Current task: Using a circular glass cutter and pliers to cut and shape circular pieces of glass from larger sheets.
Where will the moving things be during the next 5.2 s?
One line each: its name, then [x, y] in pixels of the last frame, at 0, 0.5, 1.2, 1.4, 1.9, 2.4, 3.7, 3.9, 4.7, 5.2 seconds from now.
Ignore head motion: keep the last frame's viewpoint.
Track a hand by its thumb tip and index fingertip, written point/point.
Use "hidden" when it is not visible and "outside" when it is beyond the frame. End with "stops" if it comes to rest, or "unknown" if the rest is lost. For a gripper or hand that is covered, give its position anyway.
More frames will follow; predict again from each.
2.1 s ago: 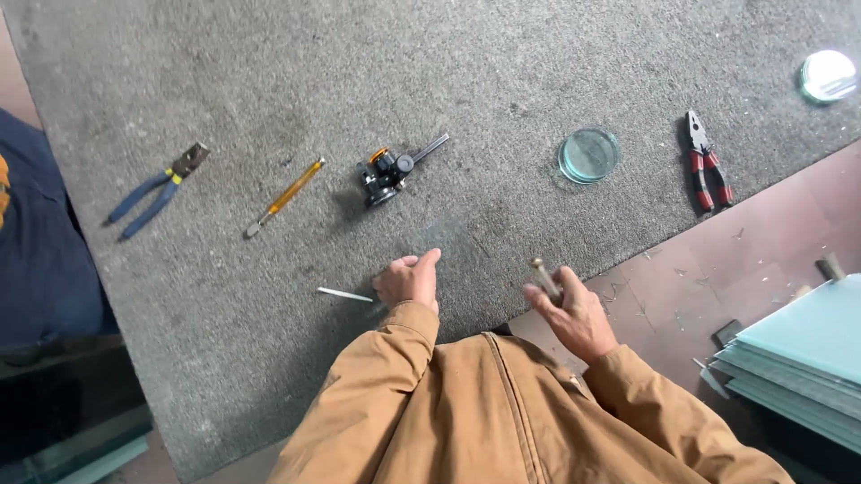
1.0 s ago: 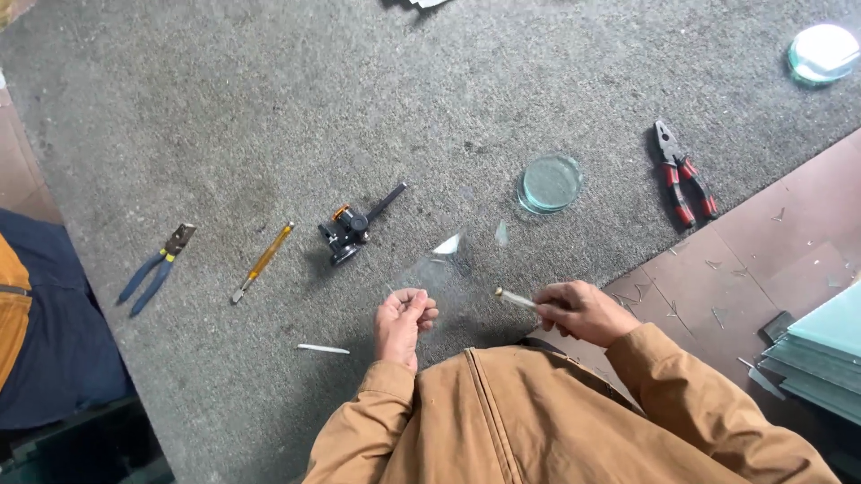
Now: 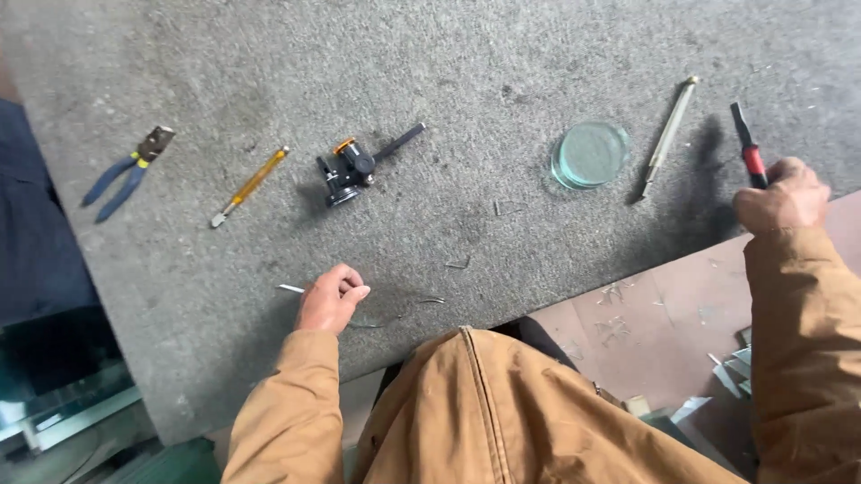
red and black pliers: [752, 159] [541, 217] [590, 395] [570, 389] [512, 276] [587, 429] [464, 388] [467, 387] [471, 383] [469, 392]
clear scored glass piece: [373, 296] [370, 291] [370, 291] [370, 291] [370, 291] [370, 291] [419, 315] [421, 315] [424, 316] [429, 322]
left hand: [364, 291]/[358, 291] [452, 270]/[443, 259] [476, 280]/[477, 260] [467, 276]/[466, 262] [465, 269]/[468, 257] [494, 261]/[488, 236] [420, 307]/[400, 280] [421, 309]/[402, 283] [424, 308]/[403, 287] [418, 329]/[414, 324]
right hand: [757, 201]/[758, 186] [569, 233]/[565, 233] [590, 435]/[575, 414] [560, 426]/[549, 414] [496, 298]/[499, 283] [572, 439]/[562, 435] [471, 427]/[461, 411] [473, 423]/[465, 411] [476, 409]/[471, 406] [476, 426]/[471, 426]

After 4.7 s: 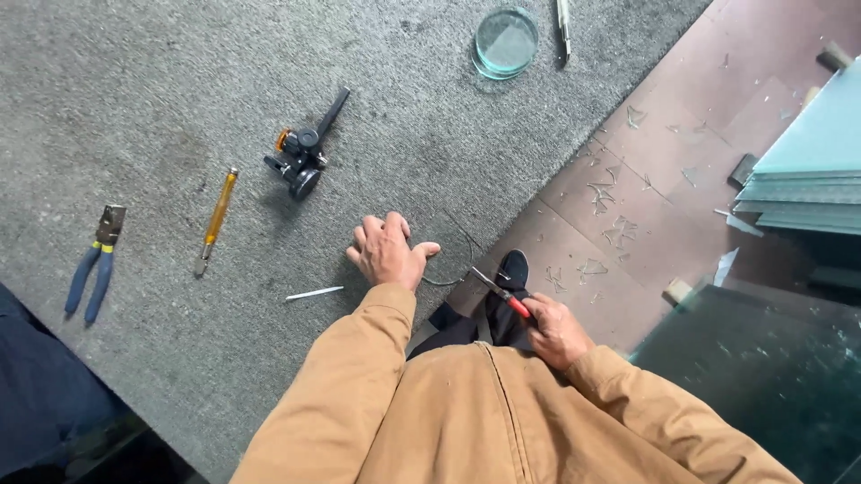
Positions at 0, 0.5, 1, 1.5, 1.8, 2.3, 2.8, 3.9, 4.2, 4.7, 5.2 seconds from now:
red and black pliers: [513, 301] [513, 304] [529, 328] [517, 306] [522, 300] [521, 300] [519, 300] [516, 306] [516, 301] [510, 309] [544, 321]
clear scored glass piece: [437, 253] [443, 250] [446, 260] [452, 260] [451, 260] [450, 259] [451, 261] [453, 256] [452, 257] [451, 259] [464, 254]
left hand: [434, 248]/[405, 236] [436, 262]/[431, 262] [425, 251]/[428, 256] [447, 258]/[411, 228] [447, 256]/[409, 226] [447, 256]/[407, 223] [446, 254]/[408, 223] [451, 250]/[436, 200] [453, 249]/[430, 204] [453, 248]/[429, 200] [368, 155]/[318, 139]
right hand: [529, 323]/[523, 323] [535, 332]/[531, 334] [554, 360]/[546, 352] [540, 336]/[531, 332] [540, 320]/[539, 322] [533, 317]/[539, 324] [538, 321]/[539, 325] [541, 340]/[524, 329] [537, 323]/[531, 323] [530, 327]/[530, 331] [561, 353]/[552, 346]

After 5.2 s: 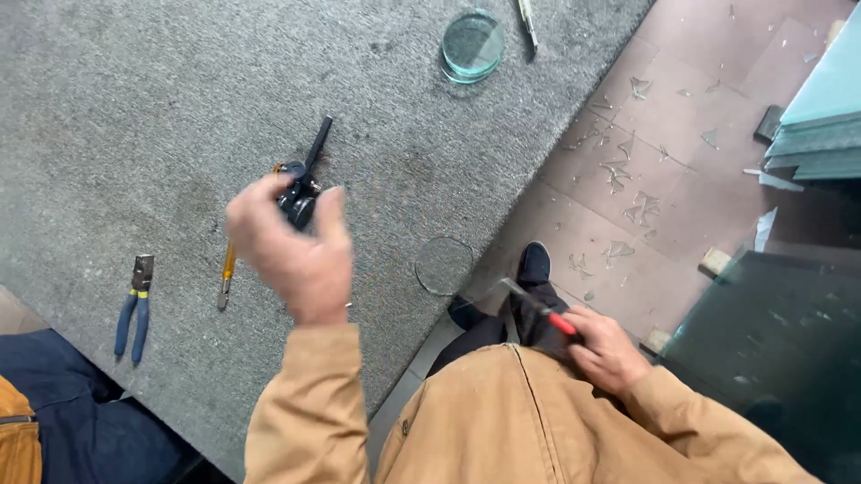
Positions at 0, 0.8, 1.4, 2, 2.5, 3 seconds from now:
red and black pliers: [553, 317] [569, 282] [528, 287] [528, 282] [539, 291] [613, 214]
clear scored glass piece: [444, 265] [442, 265] [452, 250] [454, 248] [456, 251] [425, 223]
left hand: [340, 185]/[289, 178] [440, 257]/[420, 244] [454, 248]/[438, 225] [456, 249]/[440, 225] [458, 247]/[437, 225] [426, 215]/[420, 216]
right hand: [573, 347]/[564, 341] [592, 306]/[569, 299] [560, 316]/[547, 309] [553, 301]/[553, 303] [565, 319]/[546, 309] [612, 251]/[611, 247]

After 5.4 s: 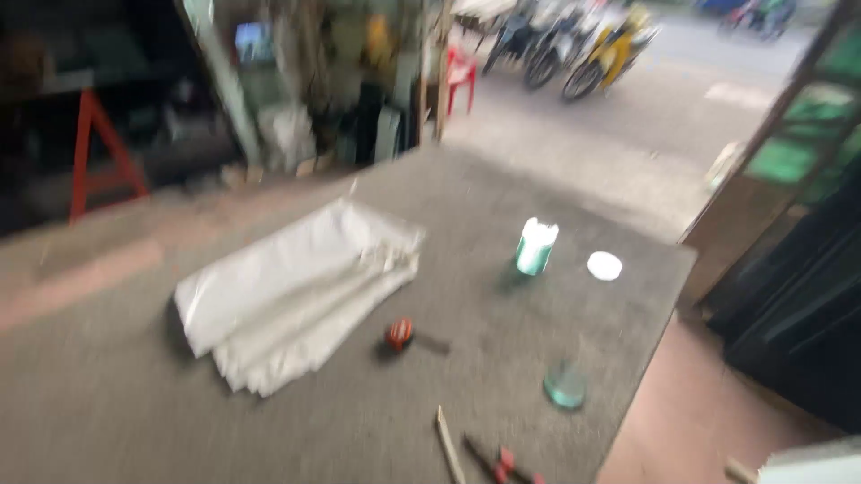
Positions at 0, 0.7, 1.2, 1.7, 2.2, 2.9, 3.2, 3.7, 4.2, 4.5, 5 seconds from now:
short stack of glass discs: hidden outside outside outside outside outside [499, 433] [497, 374] [496, 383] stops
short stack of glass discs: [565, 386] [565, 386] [565, 386] [565, 386] [565, 386] [565, 386] [572, 376] [569, 375] [593, 340] [598, 345] [595, 362]
left hand: outside/[381, 444] outside outside outside outside outside [527, 450]/[482, 409] [524, 388]/[486, 362] [592, 310]/[545, 330] [612, 344]/[577, 333] [616, 349]/[574, 347]
right hand: [436, 479]/[440, 467] outside outside outside outside [535, 466]/[526, 420] [582, 408]/[556, 354] [588, 394]/[560, 357] [613, 352]/[579, 329] [613, 357]/[577, 322] [616, 378]/[580, 339]

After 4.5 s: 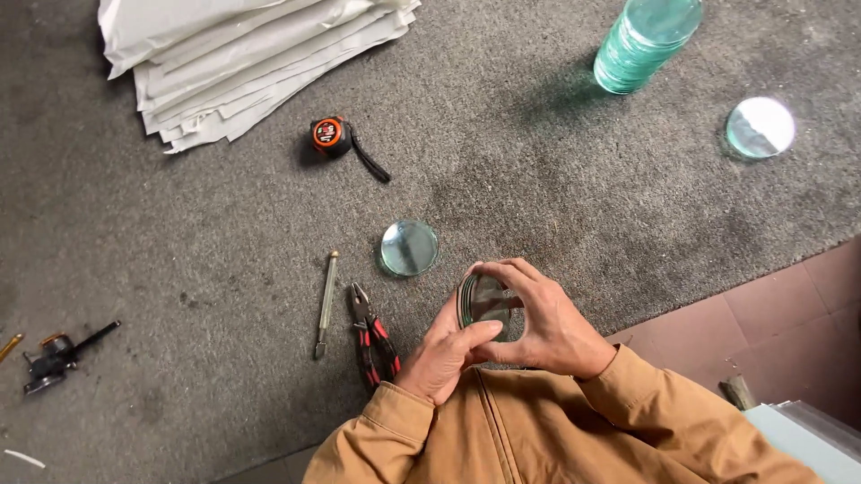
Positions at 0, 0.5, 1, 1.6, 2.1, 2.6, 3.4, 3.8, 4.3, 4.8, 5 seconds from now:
short stack of glass discs: [409, 249] [409, 249] [409, 249] [398, 256] [400, 257] [523, 235] [583, 214] stops
short stack of glass discs: [487, 308] [458, 330] [426, 349] [346, 393] [377, 373] [406, 348] [561, 269] [555, 275] [524, 294] stops
short stack of glass discs: [759, 129] [759, 129] [759, 129] [759, 129] [759, 129] [759, 129] [741, 123] [725, 138] [686, 163] [692, 149] [686, 151]
left hand: [497, 324]/[490, 266] [476, 346]/[467, 285] [442, 357]/[450, 302] [327, 401]/[357, 349] [392, 370]/[378, 346] [396, 339]/[401, 322] [564, 280]/[540, 232] [565, 284]/[540, 238] [527, 291]/[515, 257] [515, 299]/[507, 262] [518, 298]/[512, 263]
right hand: [476, 345]/[469, 267] [457, 371]/[465, 289] [432, 385]/[444, 274] [399, 300]/[377, 228] [407, 286]/[388, 229] [511, 267]/[525, 205] [718, 161]/[744, 89] [715, 158]/[727, 108] [687, 196]/[697, 127] [712, 171]/[690, 122] [698, 177]/[688, 126]

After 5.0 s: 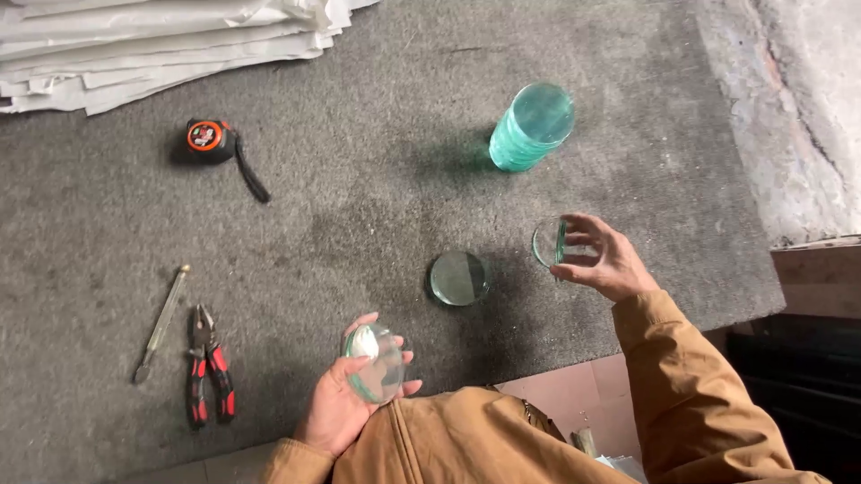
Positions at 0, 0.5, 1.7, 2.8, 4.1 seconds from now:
short stack of glass discs: [553, 242] [554, 244] [400, 351] [391, 359] [384, 359]
left hand: [368, 360]/[376, 319] [394, 377]/[381, 318] [418, 377]/[391, 319] [410, 388]/[386, 329] [405, 380]/[377, 328]
right hand: [555, 269]/[560, 220] [549, 276]/[561, 214] [416, 394]/[393, 316] [397, 410]/[377, 327] [374, 410]/[372, 322]

